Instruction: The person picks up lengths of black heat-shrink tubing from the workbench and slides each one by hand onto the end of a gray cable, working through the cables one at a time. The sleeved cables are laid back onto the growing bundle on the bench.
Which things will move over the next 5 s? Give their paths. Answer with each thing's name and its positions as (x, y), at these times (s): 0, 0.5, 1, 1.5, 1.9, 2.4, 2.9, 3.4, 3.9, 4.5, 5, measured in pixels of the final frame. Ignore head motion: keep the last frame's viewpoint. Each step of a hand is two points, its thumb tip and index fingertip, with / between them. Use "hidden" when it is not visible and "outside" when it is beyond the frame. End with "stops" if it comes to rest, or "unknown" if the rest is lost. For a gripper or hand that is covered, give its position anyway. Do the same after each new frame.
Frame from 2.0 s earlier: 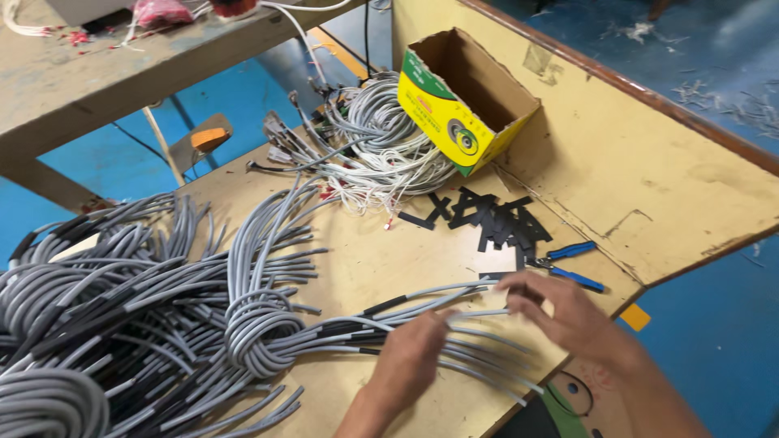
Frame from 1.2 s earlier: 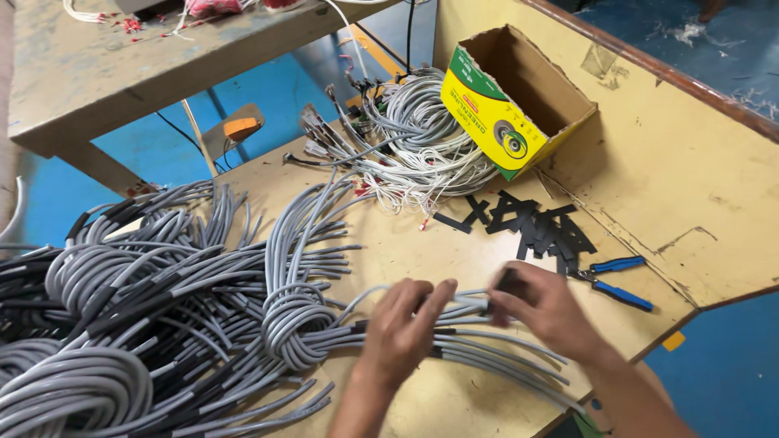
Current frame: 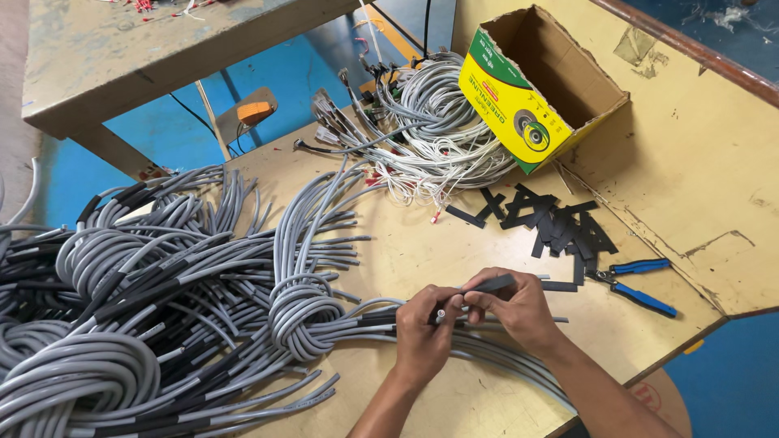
knotted bundle of gray cables: (306, 315) (305, 315) (306, 314) (305, 314) (300, 314) (301, 315) (303, 313) (301, 313) (304, 313) (321, 311) (317, 314)
black heat-shrink tubing piece: (489, 286) (525, 286) (543, 294) (544, 307) (534, 308) (503, 307) (481, 297) (473, 300) hidden hidden hidden
left hand: (459, 297)/(459, 292) (470, 305)/(471, 305) (484, 316)/(483, 307) (485, 322)/(485, 306) (481, 323)/(481, 309) (474, 323)/(477, 301) (456, 291)/(461, 291) (459, 296)/(464, 286) (454, 313)/(451, 304) (316, 300)/(300, 277) (325, 255)/(319, 249)
right hand: (471, 297)/(467, 294) (513, 289)/(507, 289) (524, 297)/(518, 294) (522, 316)/(517, 307) (513, 320)/(509, 310) (497, 319)/(491, 305) (491, 305)/(485, 291) (485, 302)/(481, 293) (516, 304)/(512, 298) (547, 311)/(547, 296) (487, 349)/(490, 295)

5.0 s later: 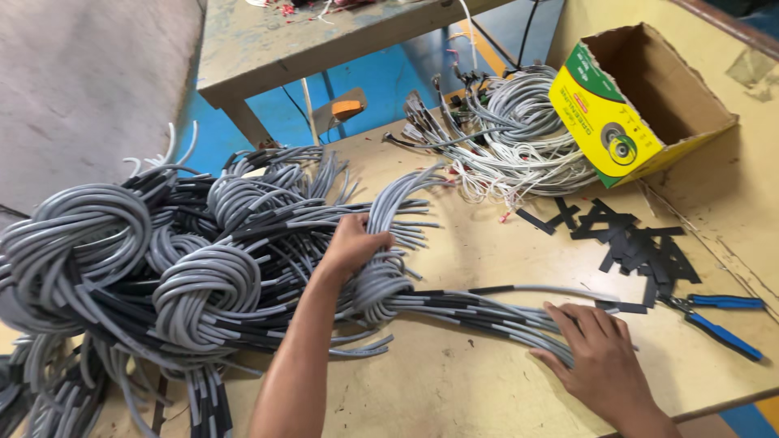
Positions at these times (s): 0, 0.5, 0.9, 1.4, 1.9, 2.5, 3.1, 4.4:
knotted bundle of gray cables: (380, 286) (359, 316) (336, 288) (292, 208) (367, 292) (373, 292) (371, 289) (376, 277)
black heat-shrink tubing piece: (621, 307) (621, 307) (621, 307) (621, 307) (621, 307) (592, 304) (532, 268) (535, 275)
left hand: (395, 236)/(390, 230) (346, 252)/(351, 257) (274, 212)/(276, 227) (373, 228)/(384, 205) (442, 354)/(435, 314) (492, 308)/(490, 300) (478, 316)/(481, 301) (385, 278)/(360, 246)
right hand: (536, 354)/(547, 303) (534, 360)/(542, 322) (542, 364)/(552, 321) (535, 354)/(538, 323) (542, 352)/(547, 329) (598, 321)/(606, 312) (518, 274)/(522, 264) (522, 282)/(523, 272)

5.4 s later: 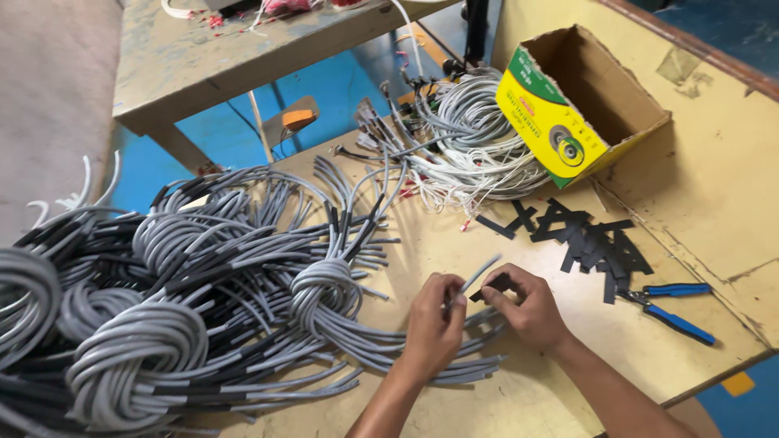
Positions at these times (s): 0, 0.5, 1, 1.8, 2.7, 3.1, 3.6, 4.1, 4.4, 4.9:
black heat-shrink tubing piece: (489, 290) (494, 297) (479, 276) (494, 287) (533, 261) (529, 264) (507, 276) (494, 279) (485, 290) (480, 290)
left hand: (466, 297)/(463, 281) (467, 297)/(470, 304) (467, 293)/(465, 284) (468, 304)/(465, 304) (467, 298)/(472, 282) (470, 293)/(472, 282) (472, 297)/(475, 282) (469, 293)/(471, 285) (467, 297)/(466, 281) (475, 300)/(474, 283)
right hand: (487, 294)/(487, 290) (488, 312)/(483, 295) (474, 289)/(471, 278) (485, 289)/(481, 300) (519, 265)/(512, 265) (519, 269)/(512, 266) (497, 286)/(492, 276) (498, 278)/(492, 274) (479, 298)/(475, 294) (496, 283)/(488, 276)

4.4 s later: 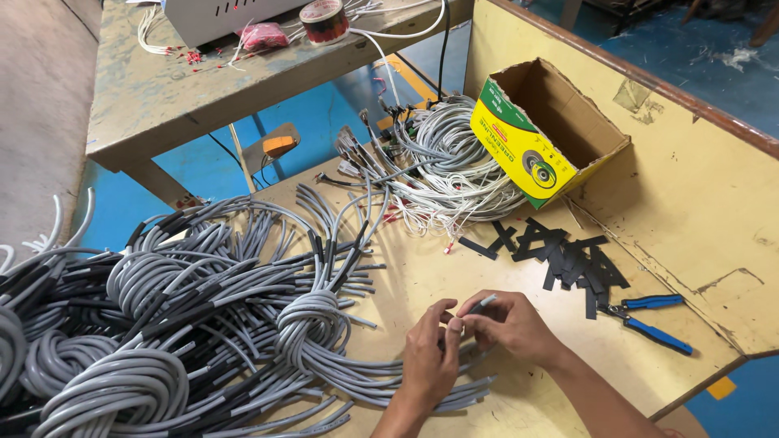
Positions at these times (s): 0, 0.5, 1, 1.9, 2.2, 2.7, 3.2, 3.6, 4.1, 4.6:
knotted bundle of gray cables: (313, 327) (315, 325) (311, 327) (316, 324) (318, 324) (315, 326) (311, 324) (308, 325) (306, 317) (310, 311)
black heat-shrink tubing piece: (472, 311) (465, 312) (409, 333) (386, 351) stops
black heat-shrink tubing piece: (477, 248) (477, 248) (477, 248) (486, 273) (486, 274) (504, 266) (461, 313) (455, 315) (446, 309) (449, 310)
left hand: (455, 320)/(452, 303) (462, 323)/(461, 305) (407, 338)/(402, 339) (451, 327)/(447, 324) (443, 316)/(437, 313) (436, 315)/(433, 320) (439, 323)/(441, 320) (431, 322)/(434, 325) (427, 325)/(424, 314) (429, 323)/(425, 314)
right hand: (466, 319)/(462, 315) (482, 304)/(474, 297) (517, 269)/(506, 266) (496, 278)/(500, 261) (496, 282)/(501, 274) (505, 279)/(508, 272) (460, 317)/(465, 310) (450, 329)/(445, 315) (440, 322)/(438, 309) (439, 325)/(437, 317)

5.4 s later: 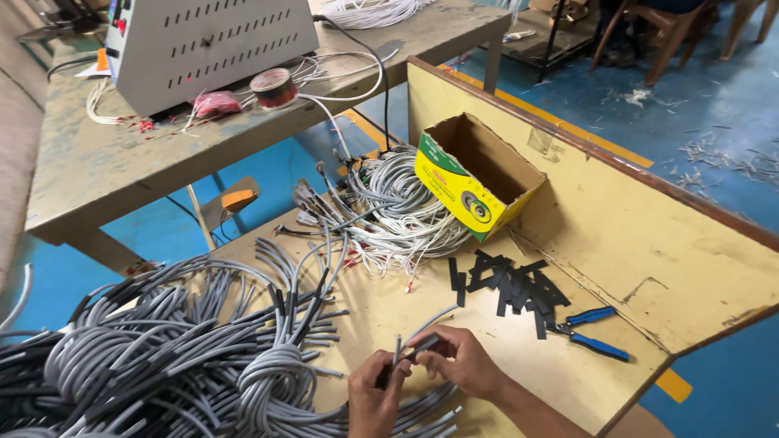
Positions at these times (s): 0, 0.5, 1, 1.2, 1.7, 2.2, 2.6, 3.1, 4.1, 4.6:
black heat-shrink tubing piece: (422, 348) (429, 346) (454, 325) (454, 326) (453, 324) (454, 324) (438, 344) (426, 366) (367, 378) (364, 384)
left hand: (405, 362)/(403, 366) (406, 364)/(407, 363) (410, 361)/(414, 356) (410, 361)/(412, 354) (409, 363)/(410, 354) (414, 364)/(412, 355) (417, 367)/(417, 358) (411, 362)/(413, 351) (364, 394)/(352, 394) (365, 378)/(369, 352)
right hand: (421, 356)/(411, 349) (424, 352)/(422, 350) (446, 329)/(443, 330) (446, 330)/(443, 328) (446, 327)/(442, 329) (447, 329)/(443, 330) (434, 356)/(429, 347) (425, 375)/(418, 365) (478, 285)/(472, 285) (466, 302)/(462, 288)

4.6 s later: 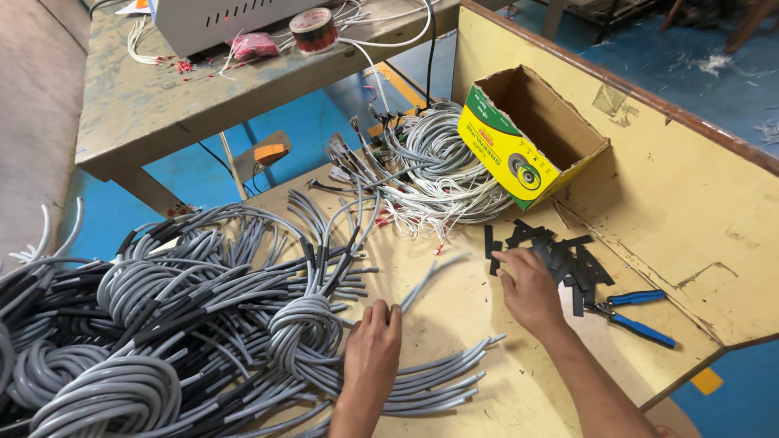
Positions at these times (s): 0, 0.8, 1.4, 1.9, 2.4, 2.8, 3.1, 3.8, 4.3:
black heat-shrink tubing piece: (495, 259) (490, 272) (481, 266) (475, 262) (471, 293) (461, 314) (461, 311) (461, 311) (448, 323)
left hand: (389, 335)/(394, 311) (455, 369)/(445, 359) (444, 369)/(440, 354) (437, 341)/(430, 331) (430, 327)/(432, 332) (437, 324)/(440, 330) (443, 331)/(439, 322) (444, 330)/(440, 319) (445, 333)/(433, 316)
right hand: (497, 272)/(494, 257) (501, 281)/(507, 278) (489, 278)/(493, 274) (479, 274)/(479, 268) (463, 300)/(465, 294) (455, 328)/(450, 314) (453, 327)/(447, 316) (454, 325)/(450, 316) (450, 335)/(444, 319)

